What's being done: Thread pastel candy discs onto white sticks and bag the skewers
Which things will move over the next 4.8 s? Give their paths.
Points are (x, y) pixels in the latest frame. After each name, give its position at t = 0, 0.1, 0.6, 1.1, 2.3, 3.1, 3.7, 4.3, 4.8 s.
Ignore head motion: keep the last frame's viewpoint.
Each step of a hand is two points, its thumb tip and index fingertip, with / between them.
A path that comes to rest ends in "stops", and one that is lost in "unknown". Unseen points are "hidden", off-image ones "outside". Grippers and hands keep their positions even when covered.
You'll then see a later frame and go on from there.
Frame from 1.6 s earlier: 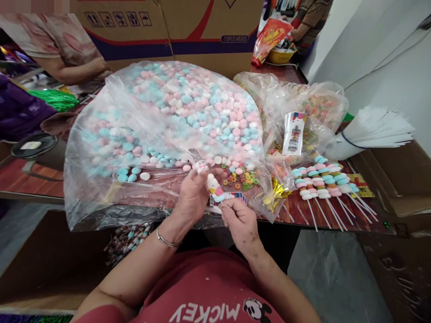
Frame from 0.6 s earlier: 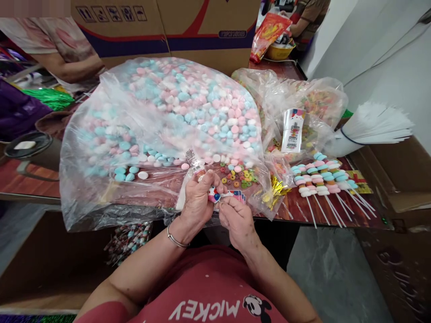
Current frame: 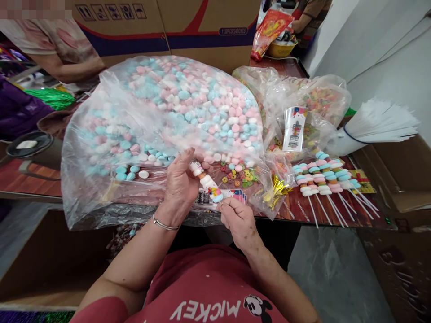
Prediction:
pastel candy skewer: (207, 183) (208, 184) (210, 185) (208, 184) (208, 176) (205, 180) (194, 176) (192, 234) (215, 218)
clear printed candy wrapper: (203, 178) (203, 179) (206, 180) (205, 176) (206, 171) (203, 178) (191, 175) (190, 236) (217, 215)
left hand: (195, 146)/(195, 153) (203, 150)/(198, 160) (207, 149)/(201, 162) (205, 154)/(207, 157) (226, 172)/(216, 183) (228, 185)/(235, 181) (209, 180)/(214, 176) (214, 218)/(215, 234) (227, 216)/(214, 232)
right hand: (221, 204)/(218, 213) (221, 204)/(218, 212) (225, 203)/(221, 211) (220, 206)/(215, 214) (222, 206)/(218, 214) (225, 197)/(215, 185) (218, 189)/(215, 191) (215, 219)/(214, 217) (252, 203)/(244, 195)

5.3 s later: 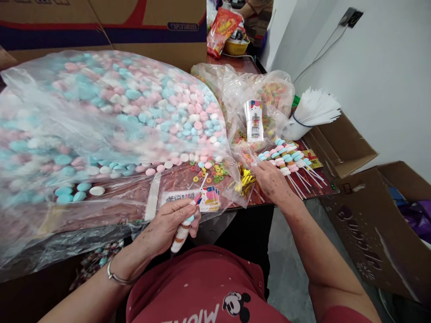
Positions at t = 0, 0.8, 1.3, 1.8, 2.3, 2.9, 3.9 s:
pastel candy skewer: (184, 228) (212, 220) (201, 220) (196, 220) (190, 225) (187, 224) (202, 172)
clear printed candy wrapper: (182, 231) (211, 222) (200, 223) (194, 222) (188, 226) (185, 225) (202, 174)
gold twist tie: hidden (244, 180) (211, 193) (214, 194) (212, 205) (209, 195) (210, 156)
left hand: (200, 206)/(196, 221) (227, 202)/(222, 216) (216, 195)/(214, 201) (223, 203)/(217, 207) (220, 225)/(222, 222) (217, 220)/(213, 221) (212, 188)/(215, 189)
right hand: (256, 171)/(247, 169) (247, 185)/(240, 182) (227, 199)/(217, 200) (218, 205)/(212, 203) (215, 216)/(207, 214) (213, 210)/(212, 212) (216, 161)/(212, 170)

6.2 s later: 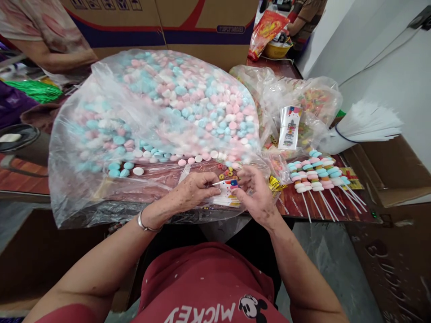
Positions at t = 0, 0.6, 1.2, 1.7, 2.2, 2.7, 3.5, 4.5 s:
clear printed candy wrapper: (219, 188) (217, 203) (225, 205) (214, 197) (208, 193) (207, 194) (207, 199) (201, 213)
pastel candy skewer: hidden hidden (319, 178) (311, 180) (253, 188) (251, 193) (239, 198) (233, 204)
left hand: (219, 190)/(217, 193) (226, 199)/(222, 202) (230, 202)/(227, 207) (221, 197)/(216, 200) (213, 195)/(207, 200) (211, 194)/(205, 199) (211, 198)/(206, 201) (216, 219)/(213, 218)
right hand: (233, 188)/(235, 172) (237, 193)/(235, 199) (323, 197)/(322, 197) (336, 204)/(328, 197) (293, 200)/(282, 194) (290, 204)/(280, 201) (275, 201)/(267, 200) (267, 200)/(262, 201)

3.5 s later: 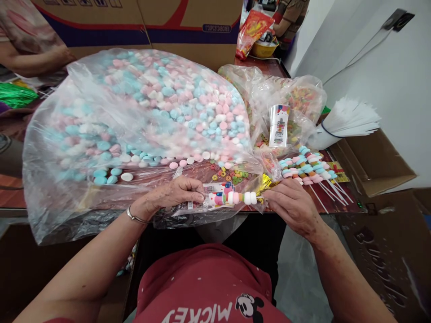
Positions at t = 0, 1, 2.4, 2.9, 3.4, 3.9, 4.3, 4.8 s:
clear printed candy wrapper: (201, 201) (196, 216) (215, 236) (216, 226) (207, 235) (212, 222) (210, 215) (218, 216)
pastel candy skewer: (232, 198) (226, 204) (224, 226) (221, 222) (215, 223) (218, 218) (217, 212) (219, 215)
left hand: (205, 199)/(200, 203) (210, 221)/(208, 219) (222, 263)/(212, 247) (229, 241)/(224, 225) (227, 247)/(218, 232) (227, 232)/(219, 217) (218, 221)/(212, 212) (232, 223)/(224, 212)
right hand: (268, 199)/(260, 198) (259, 199)/(255, 199) (244, 203)/(247, 207) (227, 210)/(238, 213) (225, 206)/(238, 208) (227, 208)/(238, 211) (233, 201)/(242, 208) (218, 213)/(224, 212)

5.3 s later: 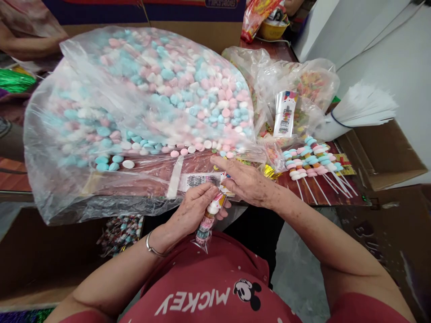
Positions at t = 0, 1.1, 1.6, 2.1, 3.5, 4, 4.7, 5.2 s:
clear printed candy wrapper: (209, 218) (196, 221) (192, 216) (220, 206) (224, 203) (211, 203) (212, 197) (197, 210)
pastel candy skewer: (211, 213) (198, 218) (195, 212) (221, 205) (225, 201) (212, 199) (214, 194) (199, 209)
gold twist tie: hidden hidden hidden hidden (273, 172) (229, 175) (221, 171) (219, 188)
left hand: (221, 187)/(222, 198) (215, 203)/(215, 204) (219, 195)/(209, 209) (224, 207)/(224, 210) (236, 189)/(229, 194) (226, 178)/(222, 180) (229, 174)/(222, 179) (221, 211)/(224, 210)
right hand: (223, 181)/(206, 165) (214, 201)/(209, 200) (227, 195)/(217, 184) (228, 205)/(231, 211) (277, 175)/(273, 183) (237, 178)/(237, 191) (225, 183)/(223, 185) (226, 203)/(221, 208)

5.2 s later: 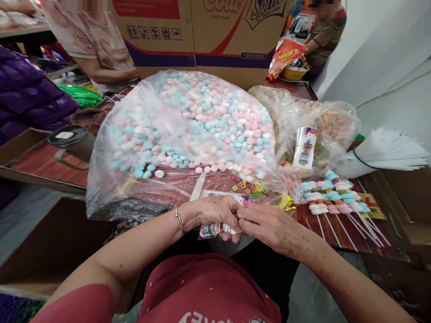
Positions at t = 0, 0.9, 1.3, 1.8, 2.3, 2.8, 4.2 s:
clear printed candy wrapper: (217, 230) (241, 166) (219, 161) hidden hidden hidden hidden
pastel candy skewer: (220, 230) (240, 170) (219, 165) hidden hidden hidden hidden
gold twist tie: (240, 212) (238, 184) (215, 191) hidden hidden hidden hidden
clear printed candy wrapper: hidden hidden hidden (223, 200) (222, 200) (233, 203) (233, 220)
left hand: (241, 235)/(244, 235) (218, 164)/(238, 173) (215, 177)/(228, 189) unknown
right hand: (245, 228)/(240, 232) (247, 180)/(241, 189) (223, 193)/(217, 202) (241, 198)/(241, 199) (242, 197)/(241, 199) (244, 206)/(245, 190) (329, 223)/(324, 229)

